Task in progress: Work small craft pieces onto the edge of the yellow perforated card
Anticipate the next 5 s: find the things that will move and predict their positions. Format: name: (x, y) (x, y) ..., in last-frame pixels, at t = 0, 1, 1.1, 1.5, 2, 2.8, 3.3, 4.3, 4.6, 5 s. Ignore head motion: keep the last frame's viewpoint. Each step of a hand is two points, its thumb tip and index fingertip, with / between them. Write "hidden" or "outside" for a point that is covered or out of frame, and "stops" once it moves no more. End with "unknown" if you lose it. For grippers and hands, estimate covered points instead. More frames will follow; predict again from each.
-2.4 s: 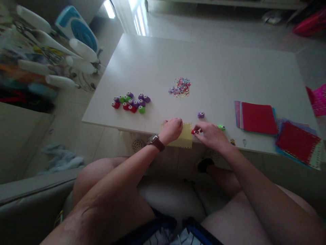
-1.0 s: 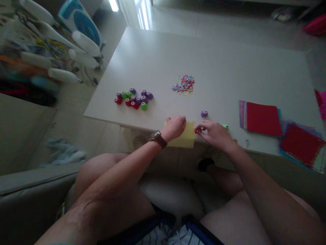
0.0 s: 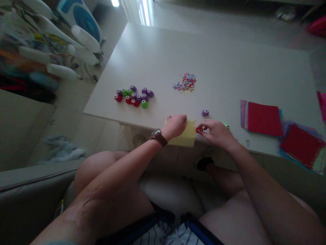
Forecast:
right hand: (201, 131)/(198, 131) (200, 130)/(197, 131) (199, 130)/(198, 130) (200, 128)/(200, 128) (200, 126)/(202, 126) (200, 127)/(201, 127) (200, 128)/(200, 128) (198, 131)/(195, 132) (195, 132)/(194, 131) (194, 131)/(195, 132)

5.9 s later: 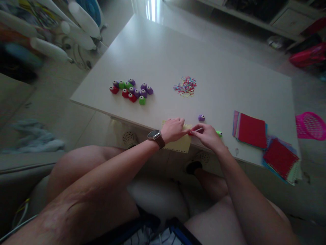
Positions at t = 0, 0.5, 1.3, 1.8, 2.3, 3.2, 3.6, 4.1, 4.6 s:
yellow perforated card: (177, 138) (177, 139) (177, 138) (177, 139) (172, 137) (186, 133) (188, 135) (187, 135) (188, 138)
red craft punch: (191, 133) (191, 132) (193, 131) (199, 128) (197, 129) hidden hidden hidden hidden
left hand: (191, 129)/(183, 127) (195, 130)/(182, 127) (183, 129)/(182, 128) (179, 135)/(188, 128) (180, 134)/(182, 129) (191, 132)/(183, 130) (194, 130)/(189, 129) (197, 128)/(192, 129) (198, 129)/(193, 131)
right hand: (190, 132)/(191, 132) (189, 133)/(191, 132) (193, 130)/(194, 131) (199, 130)/(196, 128) (196, 130)/(194, 129) (194, 129)/(193, 131) (193, 128)/(192, 130) (192, 128)/(193, 130) (190, 129)/(191, 131)

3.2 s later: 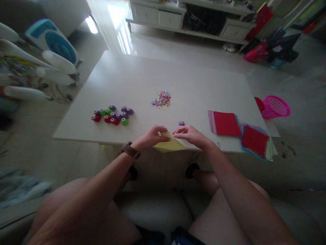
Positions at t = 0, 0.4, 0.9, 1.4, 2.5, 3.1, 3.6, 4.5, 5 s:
yellow perforated card: (168, 142) (170, 142) (169, 142) (170, 145) (172, 148) (174, 148) (157, 146) (155, 143) (155, 140)
left hand: (171, 139)/(165, 139) (173, 137)/(170, 137) (175, 135)/(172, 136) (175, 136)/(173, 138) (174, 136)/(173, 139) (175, 136)/(174, 138) (163, 133)/(162, 134) (164, 142)/(166, 135) (165, 147)/(168, 139)
right hand: (174, 136)/(174, 138) (173, 135)/(173, 137) (171, 136)/(174, 137) (171, 137)/(172, 138) (172, 140)/(172, 139) (171, 142)/(171, 141) (174, 129)/(178, 131) (175, 114)/(176, 115) (174, 117)/(175, 115)

